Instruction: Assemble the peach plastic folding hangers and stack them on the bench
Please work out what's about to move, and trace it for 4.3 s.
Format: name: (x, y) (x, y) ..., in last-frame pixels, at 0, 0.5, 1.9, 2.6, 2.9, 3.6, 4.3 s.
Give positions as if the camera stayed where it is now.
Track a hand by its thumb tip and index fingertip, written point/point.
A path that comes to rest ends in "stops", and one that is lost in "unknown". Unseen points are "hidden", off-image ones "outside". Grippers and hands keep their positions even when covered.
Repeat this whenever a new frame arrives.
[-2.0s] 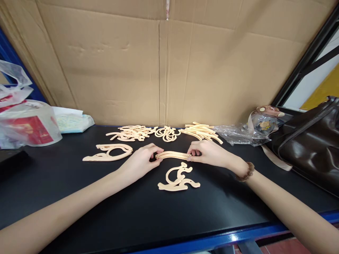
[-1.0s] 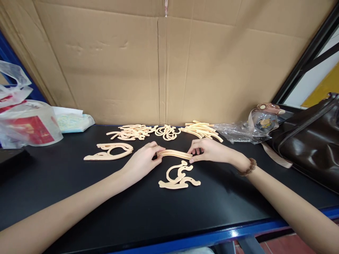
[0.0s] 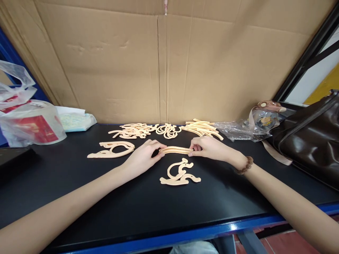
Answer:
peach plastic hanger hook: (172, 166) (172, 166) (200, 137) (189, 132) (189, 131) (189, 132) (187, 134)
curved peach hanger arm: (176, 151) (181, 150) (184, 151) (173, 148) (165, 163) (159, 152) (163, 160)
left hand: (165, 153)/(167, 149) (177, 174)/(173, 165) (174, 155)/(168, 157) (171, 147)/(163, 154) (173, 152)/(176, 155) (169, 154)/(178, 149) (174, 155)/(173, 147)
right hand: (189, 155)/(193, 153) (191, 150)/(190, 148) (198, 133)/(199, 139) (189, 137)/(191, 140) (190, 136)/(191, 141) (189, 139)/(191, 140) (187, 143)/(188, 139)

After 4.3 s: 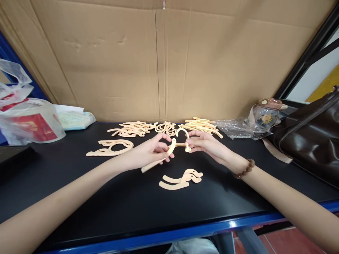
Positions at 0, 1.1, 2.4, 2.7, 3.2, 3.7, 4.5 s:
peach plastic hanger hook: (186, 132) (183, 139) (185, 139) (180, 128) (163, 127) (167, 127) (174, 134)
curved peach hanger arm: (161, 159) (155, 161) (143, 154) (152, 155) (151, 148) (151, 153) (150, 159)
curved peach hanger arm: (180, 145) (180, 145) (180, 145) (180, 145) (180, 144) (180, 147) (180, 152)
left hand: (172, 153)/(172, 146) (180, 158)/(175, 161) (175, 162)/(174, 159) (172, 147)/(174, 147) (163, 137)/(166, 140) (167, 138)/(171, 140) (169, 145)/(177, 148)
right hand: (186, 141)/(187, 137) (181, 149)/(179, 140) (178, 149)/(184, 141) (184, 139)/(187, 135) (188, 142)/(187, 145) (184, 147)/(187, 151) (186, 151)/(184, 152)

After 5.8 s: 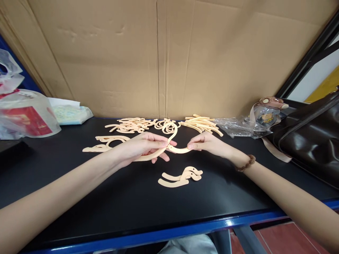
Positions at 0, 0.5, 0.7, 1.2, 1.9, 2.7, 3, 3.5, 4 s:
peach plastic hanger hook: (176, 130) (173, 131) (170, 122) (183, 116) (210, 122) (214, 126) hidden hidden hidden
curved peach hanger arm: (152, 156) (153, 157) (153, 151) (165, 131) (185, 146) (188, 139) (187, 142) (185, 144) (185, 146)
curved peach hanger arm: (181, 151) (180, 151) (180, 145) (192, 130) (234, 155) (237, 152) (238, 151) (235, 152) (232, 153)
notched peach hanger end piece: (181, 183) (181, 183) (181, 183) (181, 183) (181, 183) (177, 164) (163, 145) (163, 145) (165, 147)
left hand: (171, 144)/(178, 147) (172, 145)/(175, 145) (171, 141)/(175, 138) (160, 135)/(158, 139) (178, 149)/(179, 147) (178, 159)/(182, 164) (171, 143)/(166, 148) (171, 145)/(165, 152) (175, 148)/(164, 152)
right hand: (187, 148)/(190, 153) (185, 149)/(188, 154) (185, 143)/(187, 150) (195, 127)/(201, 138) (181, 148)/(178, 145) (187, 141)/(184, 142) (186, 144)/(182, 144) (183, 148)/(179, 146) (182, 149)/(177, 149)

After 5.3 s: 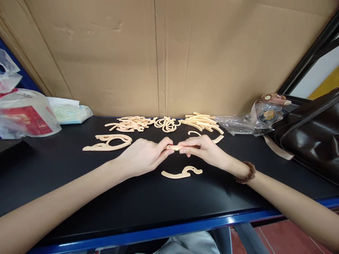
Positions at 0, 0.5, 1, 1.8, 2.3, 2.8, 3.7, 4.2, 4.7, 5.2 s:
peach plastic hanger hook: (197, 133) (195, 136) (189, 136) (185, 137) (170, 149) hidden hidden (154, 147) (149, 144) (142, 145)
curved peach hanger arm: (185, 147) (185, 149) (180, 147) (169, 151) (162, 159) (159, 166) (123, 165) (125, 161) (121, 162) (117, 162)
curved peach hanger arm: (217, 140) (215, 139) (214, 139) (197, 140) (185, 156) (181, 155) (176, 171) (176, 175) (174, 168) (169, 162)
notched peach hanger end piece: (168, 147) (170, 149) (176, 140) (158, 145) (157, 148) (148, 152) (128, 161) (124, 153) (118, 153) (114, 153)
notched peach hanger end piece: (183, 174) (183, 174) (183, 174) (183, 174) (183, 174) (186, 174) (197, 154) (195, 152) (204, 161) (204, 174)
left hand: (171, 150)/(167, 148) (169, 151)/(171, 142) (163, 137)/(160, 133) (154, 149)/(162, 148) (152, 143)/(164, 143) (171, 153)/(175, 154) (187, 178)/(176, 168) (180, 181)/(182, 178) (188, 172)/(175, 171) (185, 163)/(176, 166)
right hand: (180, 151)/(175, 151) (179, 151)/(176, 155) (178, 153)/(180, 153) (187, 145)/(190, 141) (180, 163)/(173, 155) (194, 172)/(189, 170) (199, 153)/(192, 150) (191, 149)/(193, 151) (191, 157)/(192, 158) (195, 165)/(195, 164)

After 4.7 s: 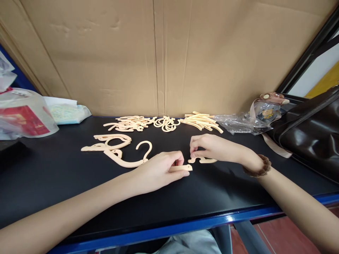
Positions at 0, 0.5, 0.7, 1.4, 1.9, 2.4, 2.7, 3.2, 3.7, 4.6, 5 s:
peach plastic hanger hook: (148, 144) (142, 145) (142, 144) (134, 148) (131, 154) (132, 151) (133, 151) (131, 150) (137, 150) stops
curved peach hanger arm: (121, 162) (117, 163) (117, 162) (113, 165) (112, 166) (111, 164) (112, 164) (111, 166) (118, 164) (119, 164) (121, 163)
curved peach hanger arm: (174, 168) (169, 162) (169, 162) (163, 158) (164, 161) (164, 159) (164, 160) stops
notched peach hanger end piece: (118, 153) (113, 154) (113, 153) (113, 155) (114, 156) (113, 155) (113, 154) (111, 154) (118, 152) (120, 150) (123, 149)
notched peach hanger end piece: (204, 160) (205, 173) (202, 151) (200, 149) (195, 147) (192, 144) (189, 150) (188, 153) (189, 152) (189, 150) (190, 156)
left hand: (188, 171)/(175, 171) (185, 162)/(176, 166) (186, 162)/(176, 165) (182, 152)/(172, 161) (179, 155)/(172, 161) (178, 155)/(172, 158) (178, 155)/(173, 158) (178, 157)/(172, 159) (182, 159)/(175, 161) (179, 153)/(172, 158) (180, 156)/(173, 161)
right hand: (191, 156)/(192, 157) (195, 164)/(195, 163) (192, 158)/(193, 157) (186, 154)/(184, 152) (187, 148)/(176, 142) (186, 145)/(178, 144) (184, 150)/(188, 159) (180, 156)/(188, 161) (183, 158)/(187, 161) (182, 153)/(194, 156) (184, 156)/(190, 162)

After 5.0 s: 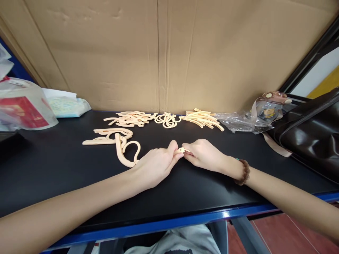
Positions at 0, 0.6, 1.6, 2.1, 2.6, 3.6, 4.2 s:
peach plastic hanger hook: (137, 144) (141, 142) (155, 145) (186, 145) (187, 151) (182, 152) (122, 126)
curved peach hanger arm: (121, 157) (125, 152) (140, 150) (172, 161) (184, 166) (180, 168) (122, 136)
curved peach hanger arm: (167, 155) (171, 152) (188, 154) (195, 153) (193, 152) (191, 153) (129, 123)
notched peach hanger end piece: (123, 143) (128, 140) (144, 147) (162, 151) (171, 155) (170, 162) (110, 131)
notched peach hanger end piece: (190, 152) (203, 144) (195, 138) (191, 140) (179, 146) (178, 147) (114, 122)
left hand: (181, 151)/(174, 157) (185, 151)/(174, 156) (182, 159)/(189, 157) (170, 133)/(173, 136) (177, 164)/(184, 145) (182, 175)/(184, 151) (124, 137)/(126, 122)
right hand: (184, 152)/(190, 158) (182, 149)/(189, 152) (200, 138)/(187, 139) (198, 144)/(192, 151) (189, 142)/(183, 144) (184, 148)/(179, 152) (188, 135)/(185, 140)

